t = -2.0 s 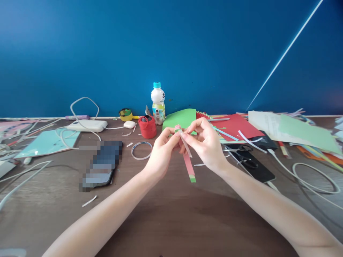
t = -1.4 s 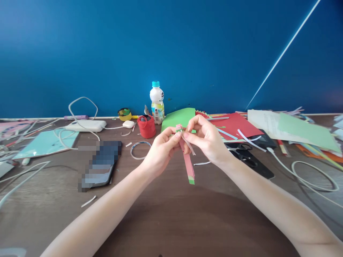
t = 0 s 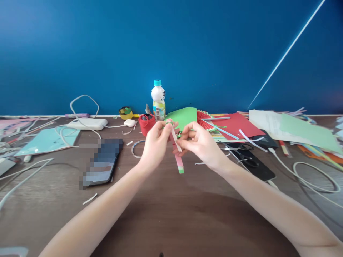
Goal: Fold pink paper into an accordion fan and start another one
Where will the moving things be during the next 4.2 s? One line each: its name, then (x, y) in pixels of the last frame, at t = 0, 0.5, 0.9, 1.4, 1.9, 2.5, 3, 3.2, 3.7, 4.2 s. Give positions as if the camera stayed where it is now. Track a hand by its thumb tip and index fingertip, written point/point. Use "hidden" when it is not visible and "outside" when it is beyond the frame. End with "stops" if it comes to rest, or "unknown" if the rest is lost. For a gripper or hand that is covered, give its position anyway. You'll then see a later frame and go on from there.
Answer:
pink accordion paper fan with green edge: (176, 148) (176, 149) (177, 150) (174, 146) (175, 150) (174, 160) (171, 162) (171, 164) (183, 138) (179, 135)
left hand: (175, 125)/(176, 130) (175, 124)/(176, 130) (177, 125)/(177, 133) (176, 123)/(177, 131) (176, 124)/(177, 133) (173, 123)/(177, 136) (174, 127)/(174, 140) (173, 126)/(174, 139) (187, 136)/(188, 140) (184, 134)/(185, 143)
right hand: (176, 138)/(186, 135) (174, 142)/(186, 138) (173, 145)/(184, 139) (176, 148)/(179, 139) (172, 144)/(176, 142) (172, 150)/(177, 155) (173, 153)/(175, 158) (172, 153)/(174, 157) (181, 131)/(183, 135) (185, 132)/(179, 130)

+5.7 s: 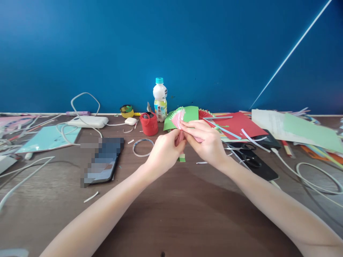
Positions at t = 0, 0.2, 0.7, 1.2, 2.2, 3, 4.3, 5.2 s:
pink accordion paper fan with green edge: (181, 132) (181, 132) (179, 129) (179, 128) (174, 128) (179, 131) (186, 125) (181, 128)
left hand: (183, 141)/(181, 146) (184, 142)/(182, 147) (183, 140)/(183, 144) (184, 145)/(184, 148) (176, 132)/(180, 137) (179, 132)/(183, 138) (172, 127)/(173, 124) (176, 129)/(173, 128)
right hand: (187, 133)/(176, 127) (187, 132)/(177, 127) (188, 131)/(181, 132) (188, 134)/(183, 139) (210, 120)/(207, 122) (189, 134)/(184, 136) (188, 127)/(187, 130) (182, 136)/(181, 137)

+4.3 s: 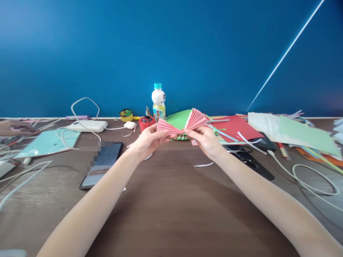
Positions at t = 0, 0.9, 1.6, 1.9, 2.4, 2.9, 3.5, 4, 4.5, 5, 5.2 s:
pink accordion paper fan with green edge: (183, 128) (178, 132) (182, 129) (188, 132) (187, 134) (189, 132) (184, 142) (184, 148) (182, 148) (182, 146) (182, 145)
left hand: (170, 131)/(171, 128) (174, 133)/(171, 132) (173, 132)/(173, 135) (175, 134)/(177, 138) (179, 137)/(179, 140) (176, 135)/(177, 137) (163, 123)/(175, 138) (185, 147)/(189, 153) (185, 151)/(187, 158) (184, 152)/(186, 156) (183, 147)/(188, 153)
right hand: (186, 131)/(184, 134) (179, 140)/(179, 141) (184, 136)/(184, 135) (190, 142)/(187, 142) (188, 146)/(188, 147) (188, 142)/(186, 144) (188, 138)/(186, 137) (190, 142)/(184, 142) (188, 143)/(184, 143) (186, 140)/(183, 141) (188, 138)/(185, 140)

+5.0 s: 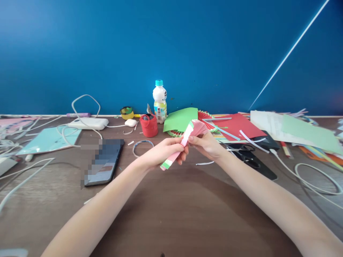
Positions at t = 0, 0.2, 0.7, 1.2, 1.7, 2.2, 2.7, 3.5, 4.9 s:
pink accordion paper fan with green edge: (183, 143) (184, 143) (186, 139) (185, 128) (183, 131) (184, 131) (183, 132) (181, 140) (181, 146)
left hand: (186, 149)/(188, 153) (185, 145)/(190, 151) (181, 141)/(188, 145) (175, 130)/(170, 131) (178, 133)/(172, 137) (180, 134)/(174, 139) (179, 135)/(174, 139) (180, 141)/(175, 144) (185, 144)/(183, 148)
right hand: (188, 138)/(185, 139) (190, 136)/(186, 137) (191, 131)/(191, 133) (187, 130)/(188, 131) (182, 135)/(184, 134) (181, 136)/(183, 135) (180, 138)/(182, 137) (178, 147)/(178, 145) (190, 142)/(188, 139)

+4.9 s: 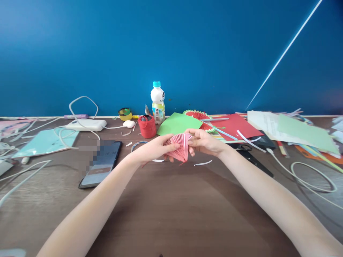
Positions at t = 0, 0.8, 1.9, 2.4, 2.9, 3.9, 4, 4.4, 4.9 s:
pink accordion paper fan with green edge: (179, 146) (180, 154) (168, 143) (166, 140) (173, 136) (174, 140) (174, 139) (174, 140) (171, 136)
left hand: (182, 145)/(181, 148) (188, 147)/(184, 156) (173, 134)/(173, 139) (169, 131)/(172, 136) unknown
right hand: (188, 143)/(185, 140) (179, 141)/(181, 142) (180, 144)/(182, 149) (176, 147)/(175, 138) (180, 140)/(177, 138) (179, 142)/(175, 142) (180, 140)/(176, 141) (180, 141)/(175, 140) (180, 140)/(175, 131)

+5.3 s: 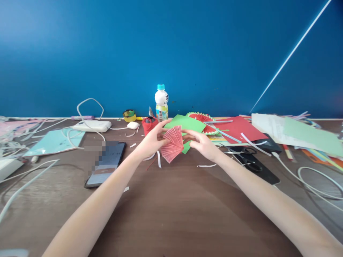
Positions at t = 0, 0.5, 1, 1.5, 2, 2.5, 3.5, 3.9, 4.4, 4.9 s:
pink accordion paper fan with green edge: (173, 143) (181, 130) (180, 125) (187, 117) (183, 113) stops
left hand: (171, 141)/(172, 122) (173, 142)/(168, 127) (166, 133)/(167, 134) (164, 135)/(164, 132) (182, 158)/(186, 151) (179, 155)/(177, 144) (200, 146)/(203, 146) (206, 142)/(204, 142) (203, 143)/(206, 141) (202, 144)/(206, 138)
right hand: (187, 142)/(178, 131) (191, 129)/(192, 129) (190, 134)/(191, 131) (199, 124)/(197, 118) (206, 142)/(204, 141) (211, 134)/(210, 135) (220, 120)/(218, 120) (207, 141)/(205, 137) (219, 142)/(213, 137) (219, 138)/(214, 139)

